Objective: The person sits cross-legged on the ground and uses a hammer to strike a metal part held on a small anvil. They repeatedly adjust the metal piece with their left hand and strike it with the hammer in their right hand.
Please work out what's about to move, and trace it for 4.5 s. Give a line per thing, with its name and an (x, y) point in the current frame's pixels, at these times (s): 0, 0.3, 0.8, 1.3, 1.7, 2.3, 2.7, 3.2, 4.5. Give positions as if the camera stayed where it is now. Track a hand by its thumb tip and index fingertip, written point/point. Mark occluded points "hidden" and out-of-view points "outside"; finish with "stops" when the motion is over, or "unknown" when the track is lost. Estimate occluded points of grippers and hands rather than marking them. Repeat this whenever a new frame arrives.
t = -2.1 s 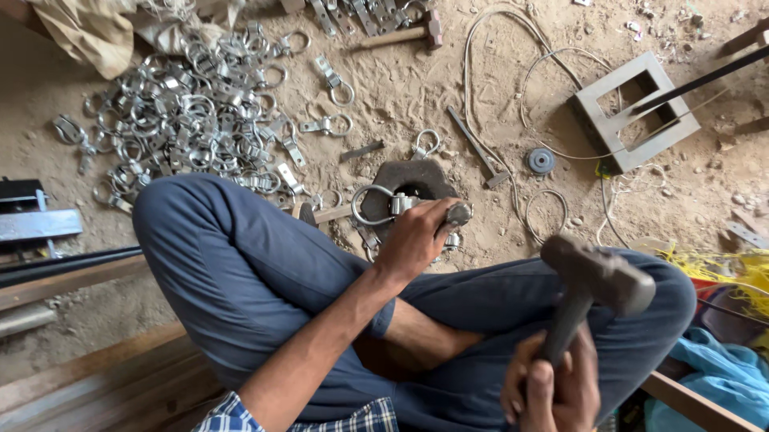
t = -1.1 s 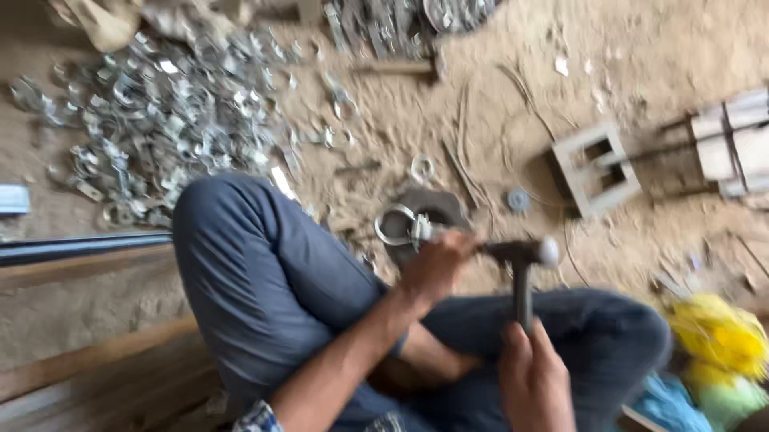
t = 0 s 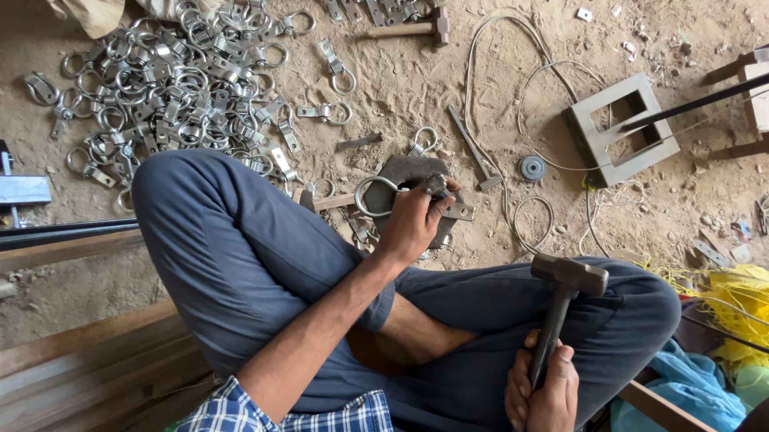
dark-handled sledge hammer: (561, 302) (558, 304) (518, 282) (496, 242) (563, 319) (560, 309) (536, 303) (499, 238) (523, 298)
steel punch: (433, 190) (440, 192) (462, 204) (450, 220) (422, 190) (431, 199) (458, 208) (455, 212) (440, 214)
metal ring with bracket: (404, 199) (402, 199) (405, 202) (390, 213) (398, 198) stops
left hand: (454, 199)/(455, 190) (456, 200)/(458, 188) (461, 210)/(462, 193) (456, 216)/(462, 192) (439, 198)/(438, 193) (451, 207)/(448, 198) (460, 218)/(457, 197) (457, 216)/(458, 197) (456, 216)/(454, 204)
right hand: (574, 345)/(524, 339) (572, 346)/(523, 339) (515, 326)/(498, 332) (498, 296)/(491, 303) (561, 362)/(528, 356) (562, 350)/(526, 350) (549, 350)/(520, 342) (500, 295)/(494, 303) (525, 342)/(491, 347)

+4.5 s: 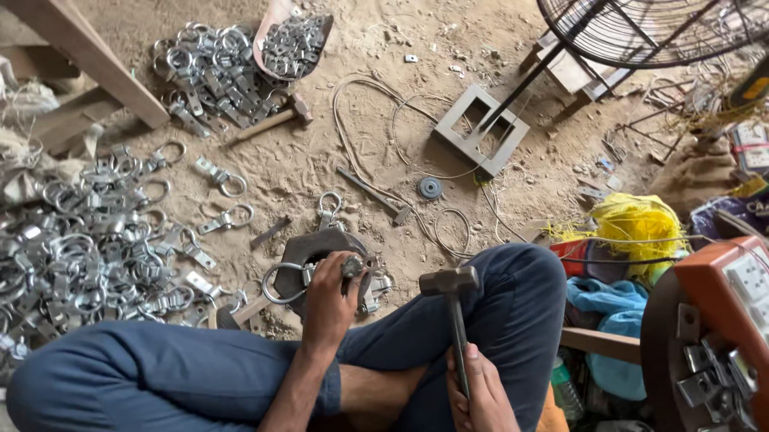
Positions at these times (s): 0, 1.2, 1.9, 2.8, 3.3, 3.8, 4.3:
steel punch: (348, 272) (323, 276) (306, 270) (309, 280) (311, 255) (322, 260) (329, 262)
metal ring with bracket: (309, 276) (292, 288) (304, 282) stops
left hand: (363, 267)/(357, 258) (324, 280)/(330, 267) (314, 282)/(309, 267) (323, 261)/(279, 232) (328, 267)/(320, 250) (342, 267)/(327, 250) (351, 262)/(335, 250)
right hand: (473, 347)/(450, 367) (451, 355)/(450, 367) (463, 348)/(460, 355) (447, 348)/(454, 360) (443, 343)/(448, 358) (440, 348)/(443, 363) (444, 345)/(440, 361)

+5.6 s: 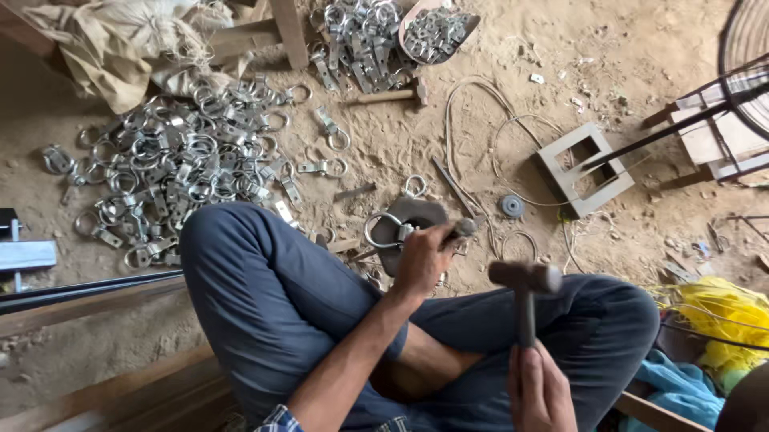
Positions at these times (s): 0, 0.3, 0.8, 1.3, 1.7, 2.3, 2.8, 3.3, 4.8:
dark-handled sledge hammer: (525, 305) (555, 336) (585, 330) (574, 331) (658, 290) (558, 317) (569, 325) (565, 326) (562, 318)
steel punch: (455, 234) (430, 215) (437, 223) (450, 232) (458, 238) (456, 232) (437, 228) (451, 227) (437, 234)
left hand: (468, 236)/(465, 218) (449, 224)/(444, 216) (459, 230)/(454, 222) (466, 238)/(460, 223) (466, 245)/(464, 226) (466, 236)/(465, 217) (461, 232)/(457, 222) (468, 234)/(462, 220) (459, 239)/(455, 227)
right hand: (537, 359)/(525, 346) (577, 381)/(535, 375) (596, 378)/(549, 381) (577, 375)/(547, 375) (544, 341)/(536, 340) (554, 372)/(540, 360) (583, 371)/(545, 380) (586, 374)/(544, 381) (573, 356)/(538, 370)

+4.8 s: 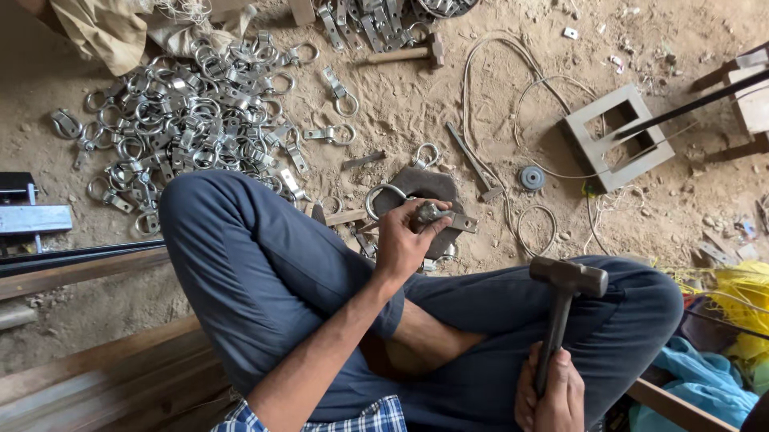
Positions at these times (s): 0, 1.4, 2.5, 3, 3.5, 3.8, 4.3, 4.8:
dark-handled sledge hammer: (561, 307) (645, 415) (535, 301) (521, 299) (733, 405) (522, 239) (548, 300) (546, 294)
steel punch: (428, 215) (451, 228) (434, 208) (455, 212) (453, 220) (460, 206) (398, 169) (387, 215)
metal ring with bracket: (408, 208) (399, 209) (408, 209) (400, 212) (397, 216) (408, 211) (404, 227) (411, 220)
left hand: (451, 220)/(448, 207) (458, 234)/(459, 210) (455, 215)/(452, 201) (464, 217)/(459, 206) (460, 226)/(457, 207) (460, 226)/(456, 208) (409, 185)/(405, 176) (359, 215)/(376, 208)
right hand: (569, 349)/(531, 360) (500, 317)/(501, 320) (556, 348)/(512, 358) (535, 342)/(503, 353) (536, 317)/(538, 321) (525, 309)/(501, 325) (564, 342)/(526, 346) (553, 334)/(525, 352)

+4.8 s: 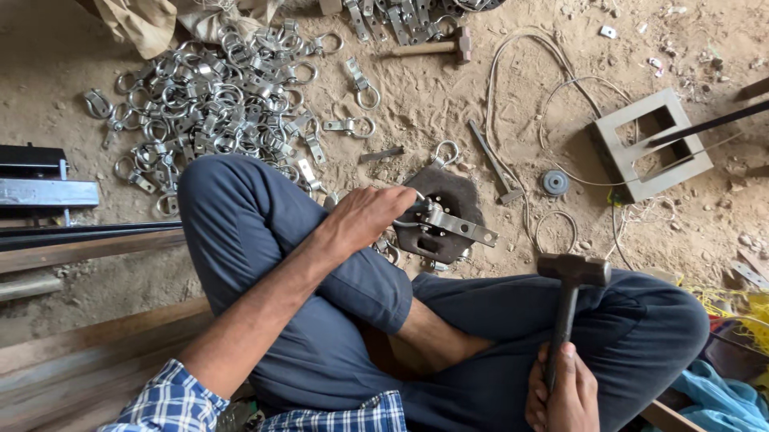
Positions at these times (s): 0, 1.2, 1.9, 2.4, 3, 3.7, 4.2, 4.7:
dark-handled sledge hammer: (567, 299) (557, 295) (556, 291) (575, 244) (558, 215) (545, 219) (536, 224) (534, 224)
steel punch: (408, 206) (397, 166) (449, 195) (487, 225) (500, 250) (484, 240) stops
metal ring with bracket: (433, 214) (426, 205) (431, 203) (428, 202) (426, 201) (420, 203) (423, 203) (433, 195)
left hand: (381, 204)/(398, 199) (404, 185)/(398, 157) (470, 210)/(472, 193) (480, 237)/(492, 213) (494, 262)/(505, 240) (431, 204)/(436, 213) (446, 209)/(450, 197) (450, 203)/(450, 198)
right hand: (571, 341)/(540, 356) (558, 334)/(530, 351) (554, 333)/(527, 353) (548, 277)/(537, 277) (525, 244)/(525, 247) (516, 249)/(519, 244) (512, 248)/(510, 248) (512, 248)/(507, 249)

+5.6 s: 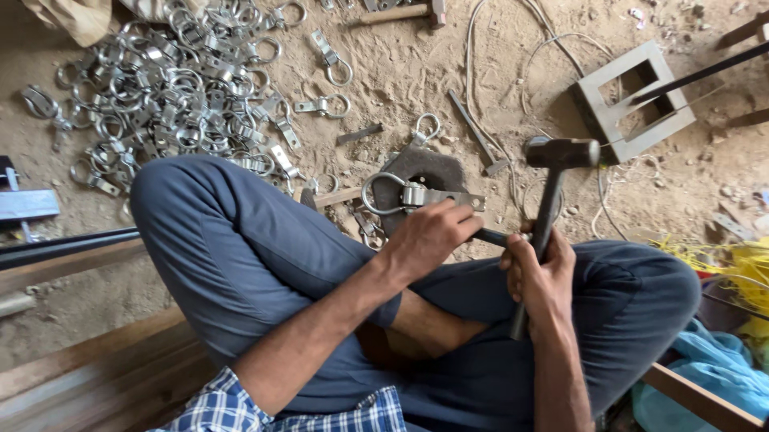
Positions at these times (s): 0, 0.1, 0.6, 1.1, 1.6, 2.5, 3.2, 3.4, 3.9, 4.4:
dark-handled sledge hammer: (550, 198) (555, 192) (582, 190) (576, 186) (540, 229) (568, 282) (552, 308) (546, 326) (547, 306) outside
steel punch: (489, 236) (495, 232) (435, 167) (451, 176) (472, 191) (449, 191) (436, 181) (441, 186) (462, 187) (471, 193)
left hand: (465, 226)/(478, 216) (464, 216)/(479, 208) (452, 181)/(460, 170) (466, 188)/(466, 174) (478, 200)/(474, 179) (464, 200)/(456, 189) (457, 190)/(455, 180) (462, 193)/(460, 182) (472, 198)/(461, 191) (474, 207)/(471, 190)
right hand: (514, 234)/(518, 230) (522, 231)/(520, 229) (569, 219)/(542, 214) (562, 217)/(536, 217) (532, 283)/(514, 295) (576, 342)/(543, 335) (565, 359)/(536, 348) (557, 378)/(536, 360) (548, 351)/(545, 337) (633, 302)/(633, 297)

